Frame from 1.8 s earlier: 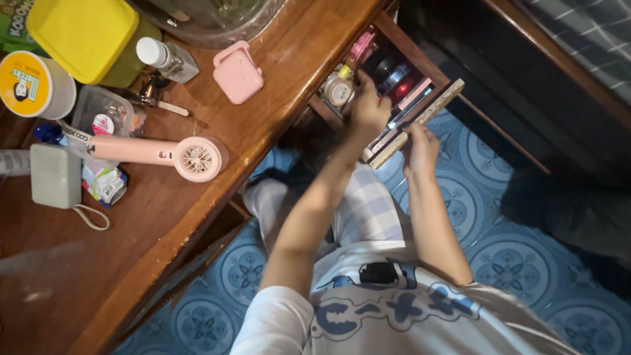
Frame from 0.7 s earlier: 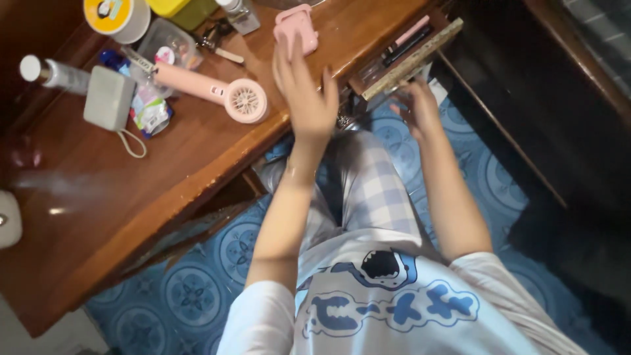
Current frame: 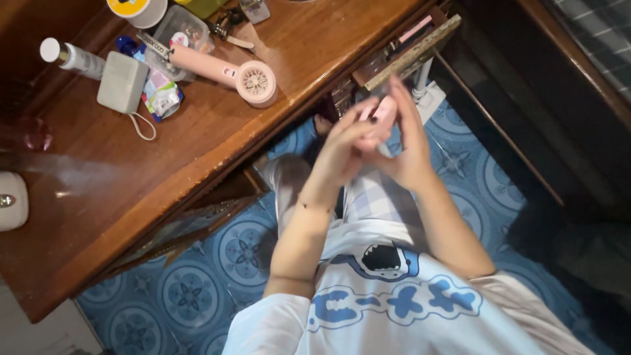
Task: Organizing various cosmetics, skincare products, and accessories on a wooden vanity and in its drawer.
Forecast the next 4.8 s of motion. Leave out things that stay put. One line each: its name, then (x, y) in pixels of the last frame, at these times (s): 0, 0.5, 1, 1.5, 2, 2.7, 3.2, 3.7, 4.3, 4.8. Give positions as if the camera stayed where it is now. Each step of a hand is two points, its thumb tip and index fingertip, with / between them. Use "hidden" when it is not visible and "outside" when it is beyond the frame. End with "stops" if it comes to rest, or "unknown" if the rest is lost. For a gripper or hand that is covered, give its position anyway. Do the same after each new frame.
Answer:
small pink square case: (381, 120) (371, 147) (379, 156) (371, 162) (369, 167) (371, 168) (371, 166) (371, 169) (360, 166) (356, 159)
left hand: (368, 127)/(372, 99) (357, 134)/(377, 133) (381, 187)/(372, 134) (363, 165)/(373, 161) (362, 174)/(374, 163) (362, 175)/(372, 166) (364, 178)/(366, 160) (366, 174)/(380, 165) (356, 174)/(366, 151) (341, 158)/(362, 151)
right hand: (363, 148)/(394, 87) (376, 171)/(371, 121) (378, 169)/(378, 125) (375, 182)/(365, 138) (371, 187)/(360, 141) (374, 189)/(364, 142) (377, 186)/(369, 140) (372, 190)/(365, 144) (393, 162)/(388, 94) (412, 59)/(413, 67)

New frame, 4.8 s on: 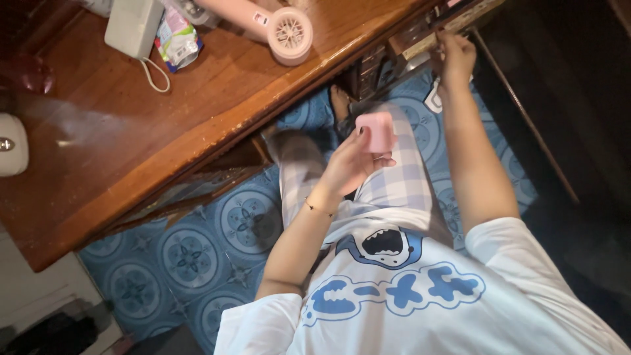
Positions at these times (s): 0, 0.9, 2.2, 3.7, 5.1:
wooden drawer with cosmetics: (446, 24) (455, 44) (483, 43) (429, 7) (429, 7)
pink handheld fan: (260, 20) (260, 20) (260, 20) (260, 20) (102, 144)
clear plastic box of hair accessories: hidden outside outside hidden (208, 24)
clear lid with pink sticker: hidden outside outside hidden (207, 16)
left hand: (360, 130)/(383, 125) (373, 141)/(372, 131) (438, 64)/(437, 5) (296, 143)/(287, 127) (155, 126)/(95, 141)
right hand: (443, 32)/(442, 41) (465, 85)/(465, 82) (476, 91)/(477, 87) (329, 92)/(326, 78) (202, 27)/(200, 1)

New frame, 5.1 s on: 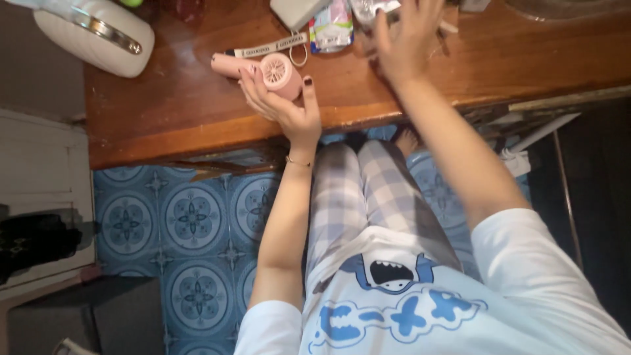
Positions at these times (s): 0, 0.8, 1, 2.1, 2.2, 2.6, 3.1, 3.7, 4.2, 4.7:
pink handheld fan: (256, 72) (259, 53) stops
clear plastic box of hair accessories: (375, 14) outside outside outside (382, 5) (392, 18) (395, 22) (387, 38) (386, 20) (388, 27)
clear lid with pink sticker: (373, 7) outside outside outside outside (391, 8) (391, 12) outside (297, 25) (297, 25)
left hand: (306, 77)/(255, 67) (366, 16)/outside (372, 20)/outside (388, 26)/(385, 10) (391, 29)/(389, 15) (396, 35)/(393, 20) (394, 30)/(392, 15) (328, 14)/outside (388, 36)/outside (395, 58)/outside

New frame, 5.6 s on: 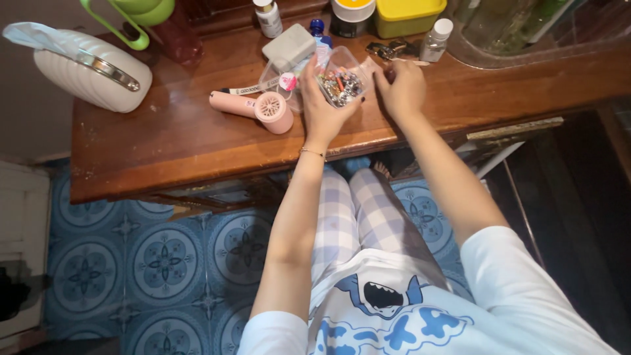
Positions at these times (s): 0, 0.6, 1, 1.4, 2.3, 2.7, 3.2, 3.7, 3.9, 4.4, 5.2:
clear plastic box of hair accessories: (341, 82) (349, 85) (356, 92) (361, 91) (361, 89) (358, 85) (367, 87) (365, 89) (363, 88) (366, 89) (359, 87)
long pale pink hair clip: (416, 62) (416, 63) (363, 71) hidden hidden hidden (361, 101) (361, 101) (361, 101) hidden hidden
black hair clip: (379, 50) (379, 50) (379, 50) (376, 53) (362, 73) (352, 87) (349, 82) (349, 82) (349, 82) (349, 82) (347, 87)
dark brown hair clip: (400, 47) (400, 47) (400, 47) (400, 47) (400, 47) (400, 47) (400, 50) (392, 67) (373, 97) (368, 91) (360, 82)
left hand: (359, 96)/(313, 55) (364, 102)/(322, 58) (371, 113)/(338, 65) (375, 113)/(337, 62) (376, 112)/(335, 61) (376, 112)/(338, 59) (376, 112)/(357, 93) (376, 111)/(353, 97) (376, 111)/(351, 73) (384, 115)/(367, 79) (353, 92)/(345, 81)
right hand: (378, 74)/(387, 74) (381, 69)/(388, 68) (380, 62)/(382, 64) (390, 56)/(388, 44) unknown

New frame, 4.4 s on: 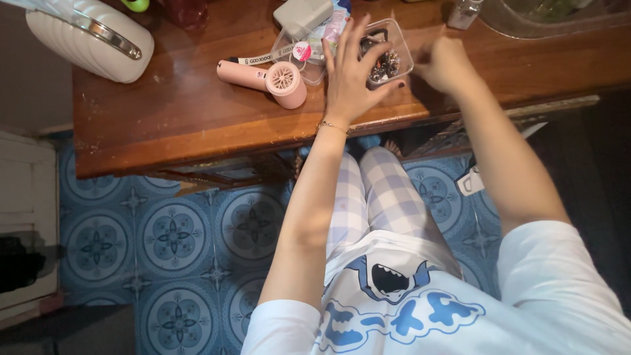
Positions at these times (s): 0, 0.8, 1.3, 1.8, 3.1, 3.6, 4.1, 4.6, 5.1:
clear plastic box of hair accessories: (385, 53) (378, 52) (382, 49) (366, 55) (371, 66) (382, 62) (380, 64) (375, 62) (390, 53)
clear lid with pink sticker: (301, 51) (301, 51) (301, 51) (301, 51) (338, 33) (381, 58) (379, 60) (375, 54) (390, 45)
dark brown hair clip: (386, 57) (378, 46) (378, 46) (359, 55) (367, 60) hidden hidden hidden hidden
left hand: (402, 84)/(386, 42) (370, 58)/(361, 45) (375, 64)/(375, 62) (374, 74)/(343, 20) (346, 64)/outside (384, 91)/(379, 19) (396, 91)/(387, 30) (390, 89)/(386, 42) (399, 50)/(367, 20)
right hand: (412, 70)/(418, 61) (422, 73)/(423, 77) (484, 71)/(493, 67) (366, 81)/(363, 53) (382, 68)/(385, 39) (406, 52)/(392, 39) (392, 60)/(384, 43) (392, 60)/(387, 38) (428, 55)/(413, 33)

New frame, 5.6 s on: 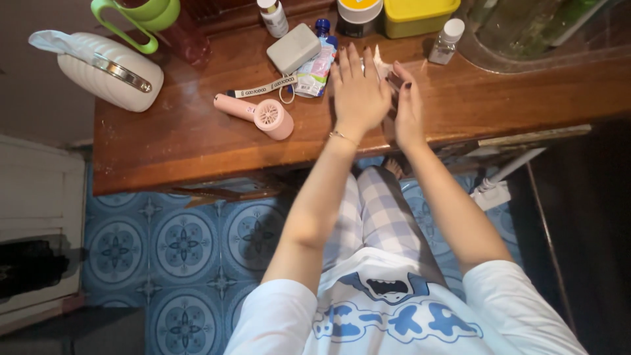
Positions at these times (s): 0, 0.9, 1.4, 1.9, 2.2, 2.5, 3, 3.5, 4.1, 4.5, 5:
clear plastic box of hair accessories: (379, 79) (351, 88) (351, 87) (343, 100) (346, 81) (370, 91) (370, 91) hidden hidden hidden hidden
clear lid with pink sticker: (378, 73) (348, 85) (346, 83) (344, 79) (343, 76) (367, 89) (367, 89) hidden hidden hidden hidden
grey power bank with strap: (294, 48) (294, 48) (294, 48) (282, 56) (290, 84) (304, 138) (289, 232) (286, 219) (193, 241) (201, 203) hidden
wooden drawer with fabric accessories: hidden hidden hidden hidden hidden hidden (237, 179) (236, 182) (234, 213) (231, 209) (231, 202)
left hand: (381, 80)/(360, 48) (364, 111)/(333, 65) (365, 109)/(338, 66) (364, 114)/(332, 67) (353, 113)/(333, 67) (319, 168)/(319, 160) (206, 179)/(222, 172) (226, 185)/(232, 180) (240, 238)/(241, 234) (236, 239)/(237, 234) (236, 229)/(237, 224)

